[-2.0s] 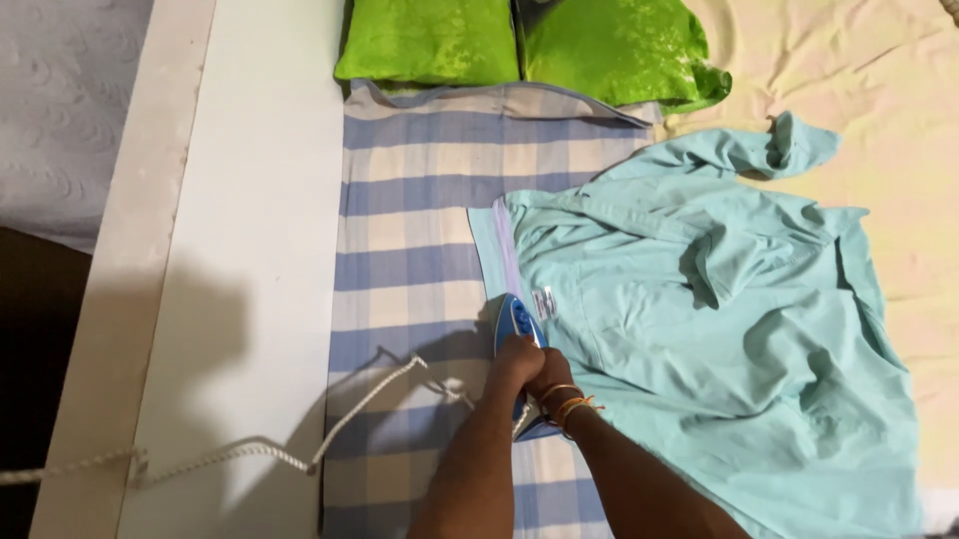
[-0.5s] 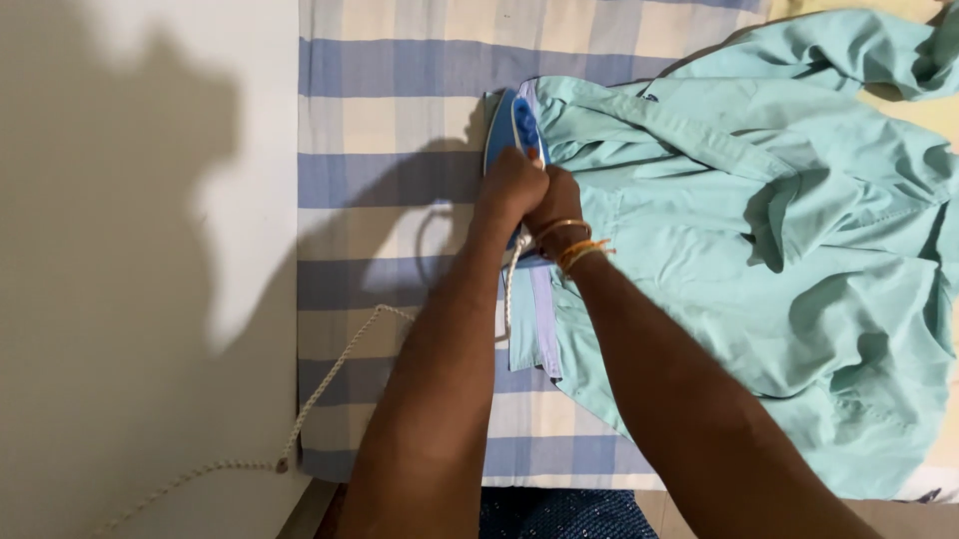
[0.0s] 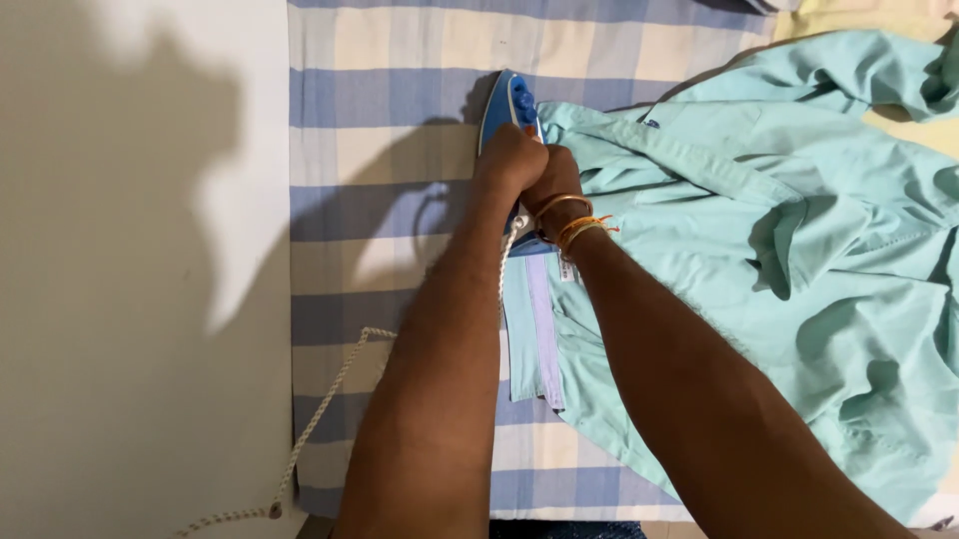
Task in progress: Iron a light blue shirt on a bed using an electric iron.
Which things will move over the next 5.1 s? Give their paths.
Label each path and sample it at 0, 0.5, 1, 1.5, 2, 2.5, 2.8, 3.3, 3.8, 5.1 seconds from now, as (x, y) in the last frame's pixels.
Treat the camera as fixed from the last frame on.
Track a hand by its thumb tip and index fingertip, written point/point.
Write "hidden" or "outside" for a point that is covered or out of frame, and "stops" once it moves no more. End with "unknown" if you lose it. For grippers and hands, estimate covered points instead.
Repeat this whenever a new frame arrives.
blue and white electric iron: (511, 162) (513, 224) (508, 393) (514, 478) (526, 364) (519, 209) (515, 166) (507, 155) (512, 348) (510, 369)
left hand: (537, 140)/(526, 149) (534, 206)/(525, 211) (528, 380)/(511, 370) (536, 467)/(517, 451) (550, 353)/(533, 344) (545, 193)/(529, 193) (539, 137)/(521, 144) (531, 121)/(517, 139) (530, 335)/(514, 328) (534, 353)/(517, 348)
right hand: (513, 166)/(526, 169) (510, 233)/(522, 234) (499, 398)/(516, 392) (509, 485)/(520, 476) (523, 383)/(535, 373) (516, 220)/(534, 217) (515, 171)/(532, 171) (505, 156)/(520, 164) (500, 354)/(518, 353) (501, 393)/(518, 381)

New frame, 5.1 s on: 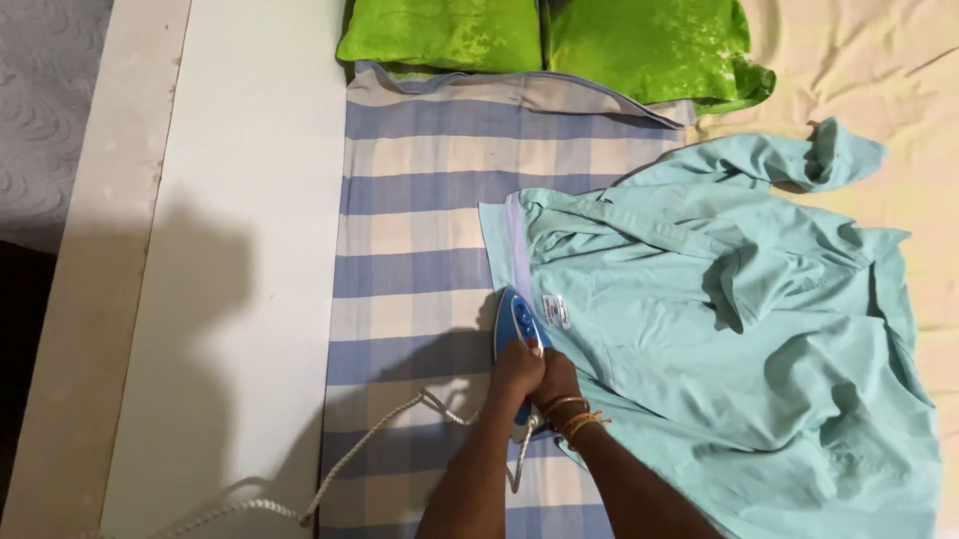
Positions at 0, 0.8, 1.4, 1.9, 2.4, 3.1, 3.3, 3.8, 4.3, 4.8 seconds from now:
blue and white electric iron: (523, 361) (506, 258) (513, 271) (525, 367) (519, 389) (510, 321) (501, 276) (499, 243) (465, 266) (428, 291)
left hand: (539, 348)/(526, 352) (519, 218)/(509, 228) (520, 229)/(511, 241) (544, 353)/(538, 360) (546, 364)/(537, 374) (520, 295)/(509, 308) (512, 246)/(503, 261) (506, 197)/(497, 212) (470, 226)/(456, 242) (429, 256)/(410, 268)
right hand: (517, 372)/(530, 365) (499, 241)/(514, 240) (504, 261)/(514, 263) (528, 375)/(536, 378) unknown

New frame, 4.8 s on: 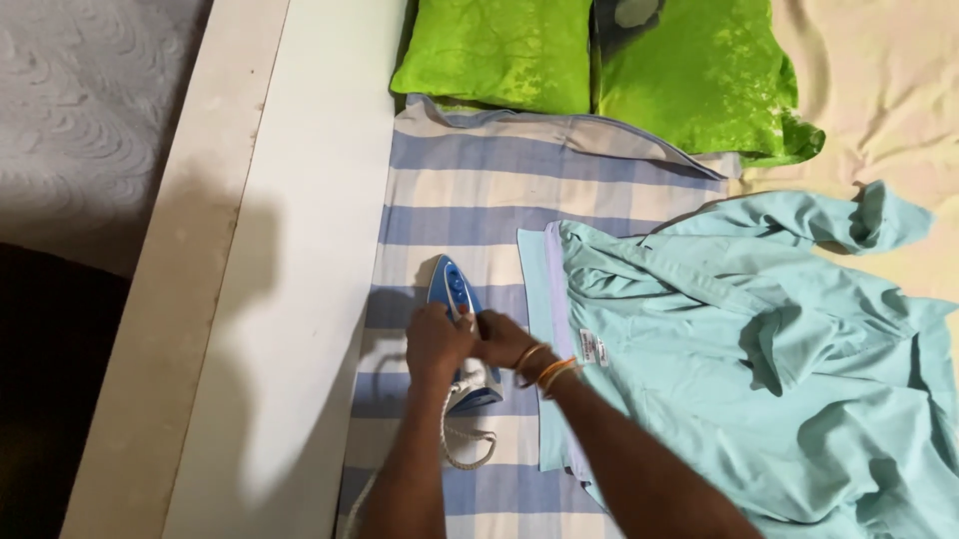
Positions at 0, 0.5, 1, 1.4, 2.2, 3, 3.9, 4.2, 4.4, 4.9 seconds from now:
light blue long-sleeved shirt: (769, 382) (752, 352) (743, 339) (743, 335) (767, 423) (739, 521) (700, 520) (707, 515) (706, 509) (714, 507)
left hand: (476, 316)/(455, 325) (588, 410)/(581, 419) (572, 420)/(559, 424) (575, 420)/(566, 426) (572, 446)/(577, 443) (551, 501)/(546, 495) (697, 509)/(752, 523) (704, 507)/(745, 508) (716, 513)/(741, 511) (717, 530)/outside
right hand: (463, 338)/(469, 330) (540, 259)/(540, 237) (539, 248)/(532, 221) (548, 243)/(558, 230) (844, 342)/(848, 355) outside outside outside outside outside

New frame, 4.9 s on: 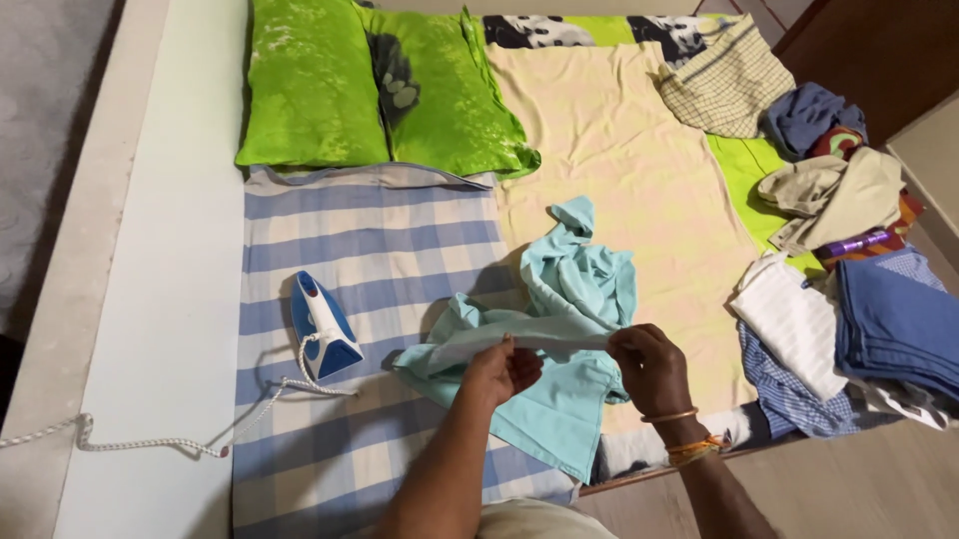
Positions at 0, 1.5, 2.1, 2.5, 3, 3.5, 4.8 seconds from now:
light blue long-sleeved shirt: (539, 359) (578, 337) (611, 342) (609, 353) (565, 339) (724, 301) (614, 297)
left hand: (510, 335)/(527, 348) (504, 319)/(504, 327) (530, 224)/(541, 221) (546, 194)/(556, 194) (546, 245)/(527, 256) (708, 255)/(699, 255) (487, 354)/(471, 346)
right hand: (616, 348)/(616, 341) (530, 399)/(529, 387) (619, 270)/(626, 236) (556, 293)/(545, 268) (741, 209)/(736, 205) (944, 192)/(945, 185) (613, 324)/(608, 312)

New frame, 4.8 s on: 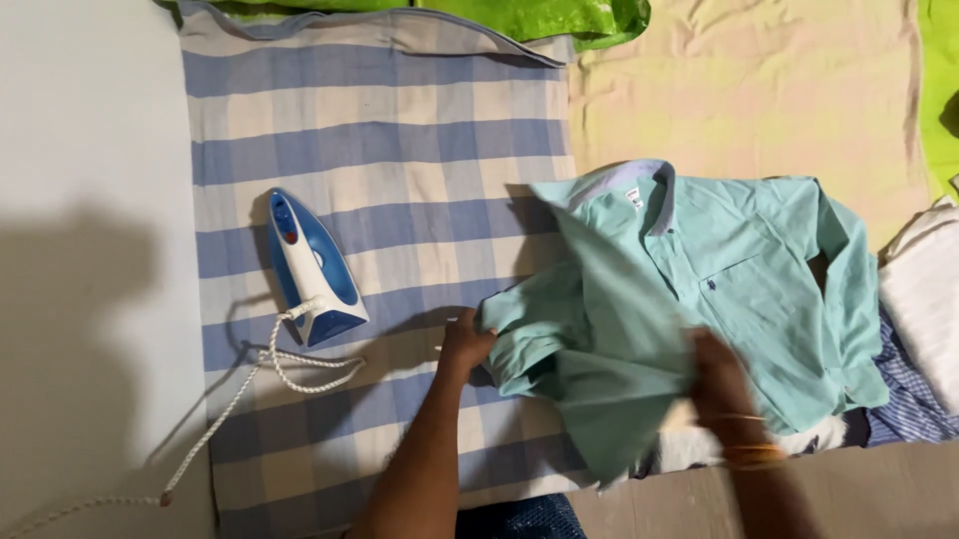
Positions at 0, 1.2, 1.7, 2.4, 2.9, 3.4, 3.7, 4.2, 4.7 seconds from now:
light blue long-sleeved shirt: (689, 307) (674, 323) (650, 365) (653, 345) (668, 370) (744, 378) (625, 259) (561, 231) (562, 240)
left hand: (495, 330)/(476, 311) (420, 402)/(408, 404) (340, 504)/(324, 486) outside/(338, 495) outside/(333, 535) (575, 486)/(572, 458) (340, 395)/(354, 388) (308, 401)/(325, 407) (256, 430)/(273, 425)
right hand: (681, 360)/(678, 340) (510, 301)/(500, 285) (563, 280)/(559, 266) (480, 311)/(468, 299) (563, 289)/(561, 280) (800, 206)/(797, 200) (558, 161)/(561, 153) (509, 157)/(514, 155) (498, 172)/(494, 154)

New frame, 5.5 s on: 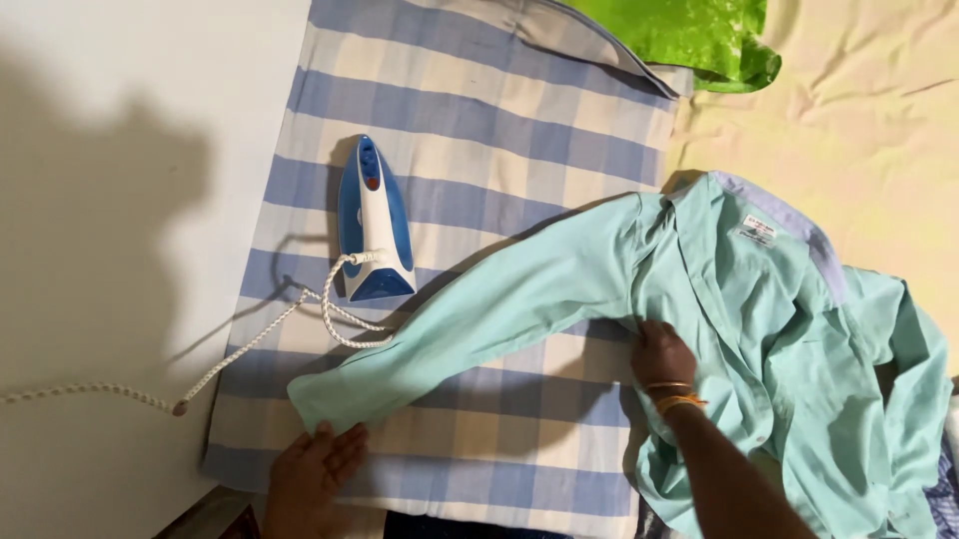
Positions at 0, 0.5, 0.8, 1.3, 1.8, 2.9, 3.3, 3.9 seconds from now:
blue and white electric iron: (376, 222) (376, 222) (376, 222) (376, 222) (376, 222) (376, 222) (376, 222) (429, 280)
light blue long-sleeved shirt: (734, 344) (729, 359) (704, 360) (681, 336) (671, 320) (679, 320) (675, 311) (685, 321)
left hand: (325, 426)/(335, 430) (310, 448)/(289, 457) (319, 422)/(318, 393) (317, 400)/(308, 393) (334, 415)/(326, 409) (271, 383)/(248, 386) (283, 362)/(271, 365) (287, 361)/(273, 365)
right hand: (641, 336)/(645, 327) (644, 333)/(647, 320) (564, 298)/(553, 284) (574, 280)/(571, 271) (571, 278)/(568, 270) (545, 262)/(542, 248) (443, 195)/(456, 206) (389, 288)/(403, 288)

